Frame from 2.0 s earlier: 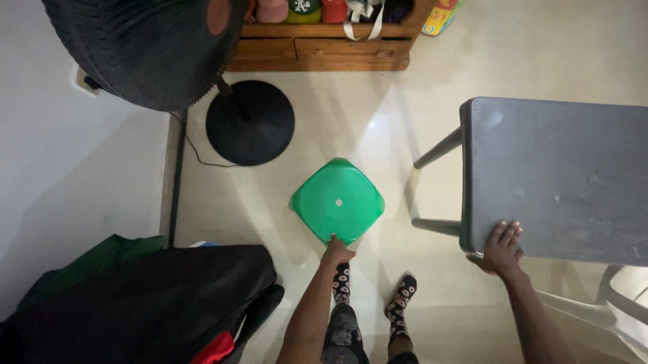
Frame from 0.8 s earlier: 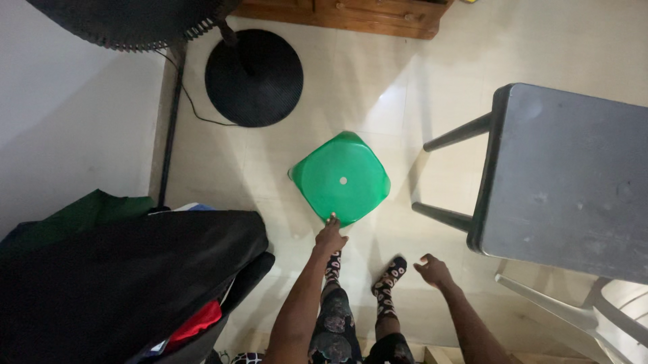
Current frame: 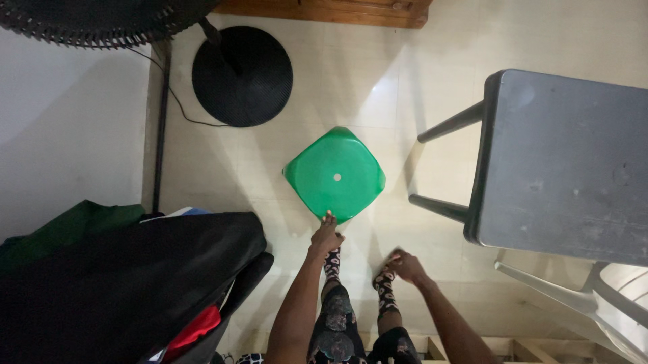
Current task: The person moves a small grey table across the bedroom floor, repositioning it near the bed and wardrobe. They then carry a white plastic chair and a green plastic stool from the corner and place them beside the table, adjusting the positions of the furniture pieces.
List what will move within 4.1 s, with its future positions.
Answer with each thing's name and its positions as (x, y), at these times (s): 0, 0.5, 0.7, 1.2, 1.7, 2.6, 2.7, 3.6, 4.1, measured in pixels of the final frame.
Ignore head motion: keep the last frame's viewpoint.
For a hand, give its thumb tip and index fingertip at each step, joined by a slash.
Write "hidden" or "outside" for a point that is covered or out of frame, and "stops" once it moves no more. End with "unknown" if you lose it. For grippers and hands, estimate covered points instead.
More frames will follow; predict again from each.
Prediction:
green plastic stool: (336, 176) (336, 176) (336, 176) (339, 183) (372, 239) (420, 289) (430, 297) (450, 321) (444, 317)
left hand: (351, 235)/(337, 205) (344, 216)/(336, 205) (326, 206)/(308, 191) (330, 204)/(312, 206) (351, 248)/(308, 242) (394, 295)/(376, 253) (407, 304)/(417, 258) (428, 331)/(444, 274) (420, 326)/(438, 270)
right hand: (379, 257)/(386, 250) (378, 259)/(387, 251) (362, 260)/(371, 254) (342, 214)/(356, 209) (390, 247)/(398, 244) (441, 303)/(448, 302) (448, 311)/(456, 311) (434, 328)/(471, 345) (422, 328)/(459, 344)

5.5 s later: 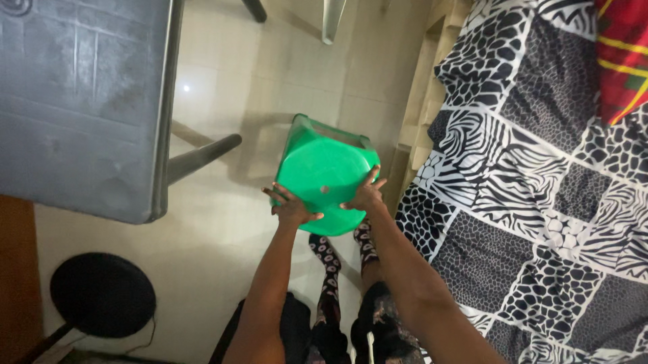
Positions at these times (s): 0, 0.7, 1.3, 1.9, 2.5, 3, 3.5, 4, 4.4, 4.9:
green plastic stool: (325, 181) (325, 181) (324, 181) (324, 181) (323, 180) (324, 178) (325, 176) (324, 175) (321, 177) (313, 189)
left hand: (328, 219)/(285, 179) (329, 216)/(275, 177) (327, 217)/(270, 176) (327, 216)/(268, 178) (328, 217)/(273, 176) (328, 216)/(270, 177) (328, 216)/(271, 178) (330, 213)/(270, 176) (329, 214)/(271, 173) (311, 211)/(274, 216)
right hand: (333, 209)/(380, 159) (332, 210)/(377, 158) (331, 211)/(376, 158) (332, 209)/(376, 158) (331, 210)/(372, 157) (331, 208)/(377, 156) (332, 207)/(376, 156) (333, 204)/(380, 156) (331, 207)/(357, 158) (335, 212)/(360, 162)

